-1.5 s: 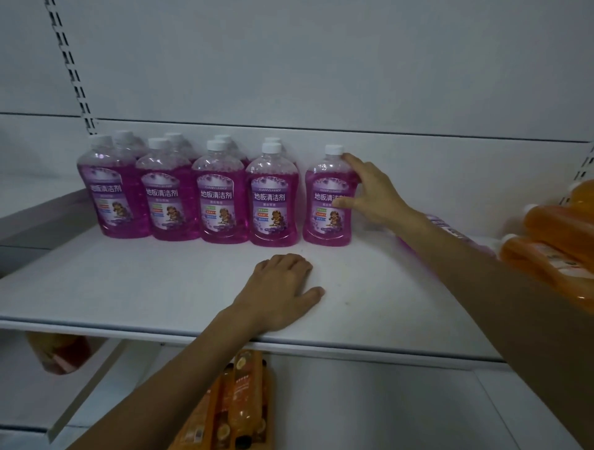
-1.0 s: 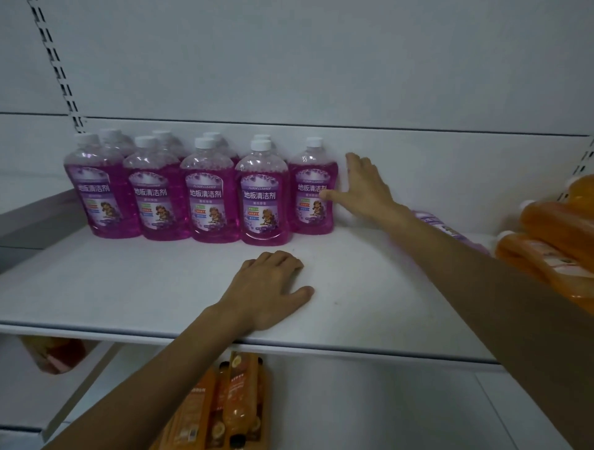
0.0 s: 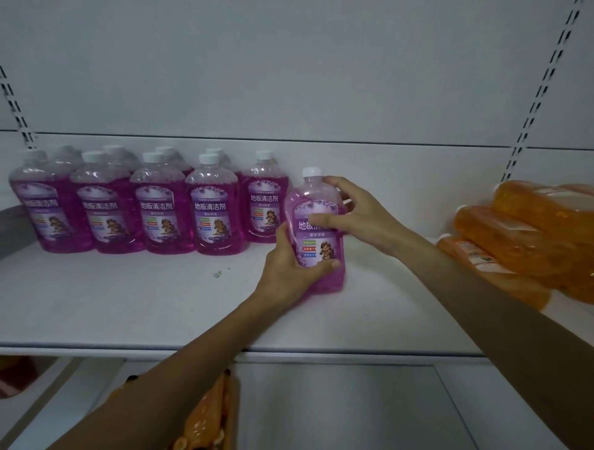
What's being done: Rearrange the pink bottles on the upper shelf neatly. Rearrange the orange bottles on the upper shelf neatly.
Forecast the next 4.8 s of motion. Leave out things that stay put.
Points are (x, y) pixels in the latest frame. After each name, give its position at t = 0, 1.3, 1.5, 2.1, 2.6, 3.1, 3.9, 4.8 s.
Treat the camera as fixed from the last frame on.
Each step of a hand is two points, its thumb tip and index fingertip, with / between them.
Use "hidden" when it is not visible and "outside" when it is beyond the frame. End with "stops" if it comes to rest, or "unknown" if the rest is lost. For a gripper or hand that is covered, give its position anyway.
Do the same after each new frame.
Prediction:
pink floor cleaner bottle: (316, 234) (264, 211) stops
orange floor cleaner bottle: (549, 208) (549, 208) (549, 208) (584, 212) outside outside (506, 223) (415, 203)
left hand: (337, 260)/(303, 222) (276, 291)/(275, 268) (343, 279)/(338, 258) (515, 230)/(466, 217) (585, 211)/(514, 208) (580, 216)/(524, 216) (517, 255)/(481, 209) (446, 281)/(418, 267)
right hand: (306, 220)/(313, 182) (277, 219)/(308, 180) (341, 213)/(347, 200) (523, 191)/(508, 185) (559, 188)/(540, 180) (562, 186)/(579, 182) (517, 214)/(505, 141) (420, 200)/(418, 153)

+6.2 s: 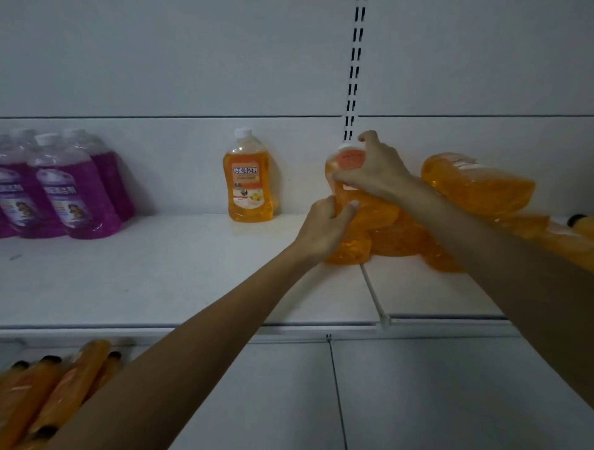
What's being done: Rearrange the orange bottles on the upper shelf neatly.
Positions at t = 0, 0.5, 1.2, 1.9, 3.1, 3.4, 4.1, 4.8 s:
orange floor cleaner bottle: (360, 188) (295, 160) (236, 198) (239, 189) (228, 197) (241, 197) (242, 190) (242, 190)
orange floor cleaner bottle: (349, 245) (349, 245) (349, 245) (349, 245) (349, 245) (349, 245) (349, 245) (314, 203)
left hand: (356, 196)/(354, 196) (312, 193)/(279, 152) (237, 257)/(219, 253) (234, 253)/(226, 249) (247, 217)/(221, 188) (260, 224)/(238, 207) (265, 242)/(256, 235) (321, 238)/(300, 190)
right hand: (326, 174)/(355, 136) (280, 144)/(297, 96) (228, 196)/(237, 133) (230, 184)/(257, 126) (232, 173)/(230, 125) (227, 185)/(225, 140) (261, 146)/(274, 130) (306, 179)/(321, 143)

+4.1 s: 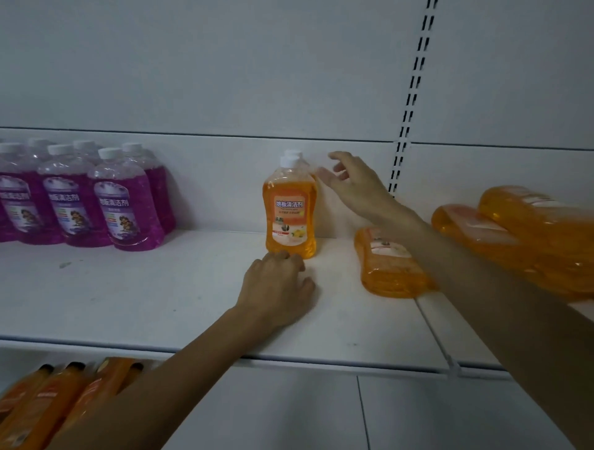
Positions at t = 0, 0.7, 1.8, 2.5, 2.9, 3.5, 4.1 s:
orange floor cleaner bottle: (390, 263) (368, 231) (338, 201) (362, 191) stops
orange floor cleaner bottle: (540, 216) (540, 216) (540, 216) (540, 216) (539, 219) (454, 200) (361, 224)
left hand: (315, 269)/(304, 259) (376, 269)/(353, 216) (358, 287)/(339, 266) (500, 227)/(478, 214) outside/(514, 207) (478, 230)/(432, 173) (351, 292)/(324, 287)
right hand: (316, 169)/(326, 153) (364, 206)/(379, 169) (339, 196)/(343, 145) (510, 167)/(526, 170) (516, 183)/(515, 196) (454, 184)/(454, 113) (352, 233)/(361, 160)

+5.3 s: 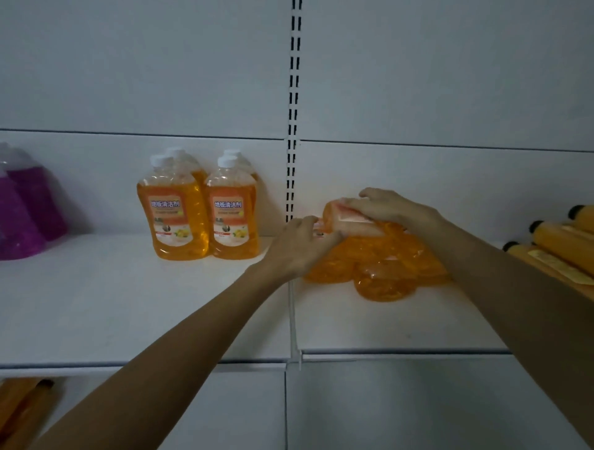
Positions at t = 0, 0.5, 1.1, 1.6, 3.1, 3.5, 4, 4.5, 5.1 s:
orange floor cleaner bottle: (360, 227) (368, 222) (340, 174) (315, 205) (283, 200) (285, 192) stops
orange floor cleaner bottle: (329, 265) (329, 265) (329, 265) (329, 265) (329, 265) (342, 254) (336, 249) (309, 233) (285, 217)
left hand: (357, 227)/(327, 218) (379, 232)/(344, 218) (320, 175)/(361, 196) (339, 244)/(307, 213) (277, 285)/(268, 268) (319, 270)/(290, 290) (339, 263)/(327, 254) (312, 273)/(291, 217) (278, 278)/(264, 270)
right hand: (339, 198)/(355, 197) (340, 193)/(344, 184) (344, 134)/(332, 128) (305, 172)/(315, 126) (289, 171)/(320, 153) (309, 233)/(332, 218) (303, 225)/(333, 200) (301, 225)/(334, 157) (283, 222)/(291, 157)

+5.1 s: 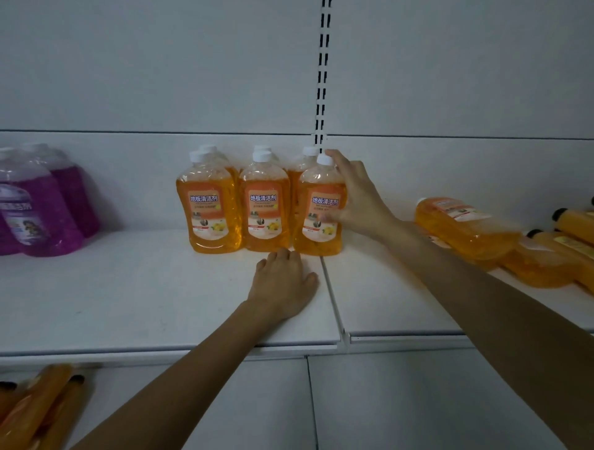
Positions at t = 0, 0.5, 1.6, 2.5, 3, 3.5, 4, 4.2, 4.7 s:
orange floor cleaner bottle: (466, 229) (466, 229) (500, 208) (394, 215) (366, 201) (362, 198) (376, 170) stops
orange floor cleaner bottle: (429, 260) (429, 260) (429, 260) (429, 260) (429, 260) (429, 260) (425, 254) (422, 250) (403, 225)
left hand: (314, 268)/(298, 261) (317, 267)/(303, 260) (482, 212)/(443, 209) (379, 264)/(357, 209) (371, 271)/(354, 258) (371, 271)/(354, 255) (468, 257)/(408, 247) (447, 262)/(419, 237) (410, 275)/(374, 210)
right hand: (317, 214)/(325, 151) (312, 210)/(316, 148) (437, 184)/(438, 173) (375, 214)/(377, 171) (356, 204)/(365, 161) (361, 202)/(381, 172) (405, 221)/(411, 234) (405, 213)/(410, 213) (403, 218)/(408, 175)

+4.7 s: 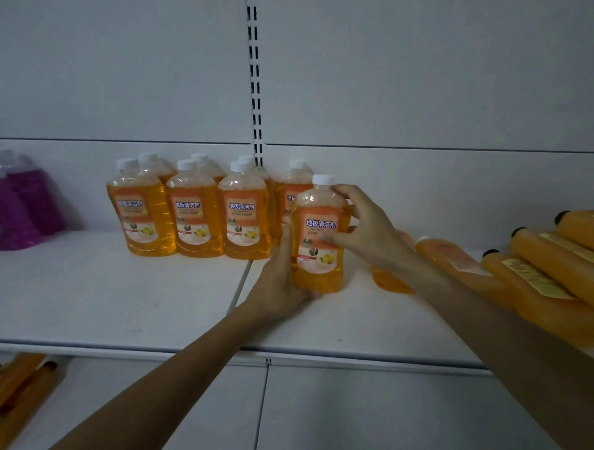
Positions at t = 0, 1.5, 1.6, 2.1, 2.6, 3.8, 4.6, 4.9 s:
orange floor cleaner bottle: (319, 238) (297, 216) stops
orange floor cleaner bottle: (394, 271) (399, 262) (399, 262) (378, 247) (369, 228) (357, 208) stops
orange floor cleaner bottle: (457, 264) (457, 264) (457, 264) (457, 264) (457, 264) (457, 264) (418, 268) (389, 234)
left hand: (323, 290)/(293, 221) (355, 285)/(357, 268) (371, 285)/(370, 264) (363, 245)/(352, 241) (376, 253)/(356, 232) (352, 279)/(350, 256) (412, 272)/(386, 261) (406, 269)/(360, 237)
right hand: (313, 230)/(327, 187) (368, 238)/(394, 228) (362, 241)/(389, 225) (353, 213)/(363, 216) (356, 218)/(355, 191) (382, 212)/(403, 201) (377, 224)/(391, 218) (360, 212)/(371, 190)

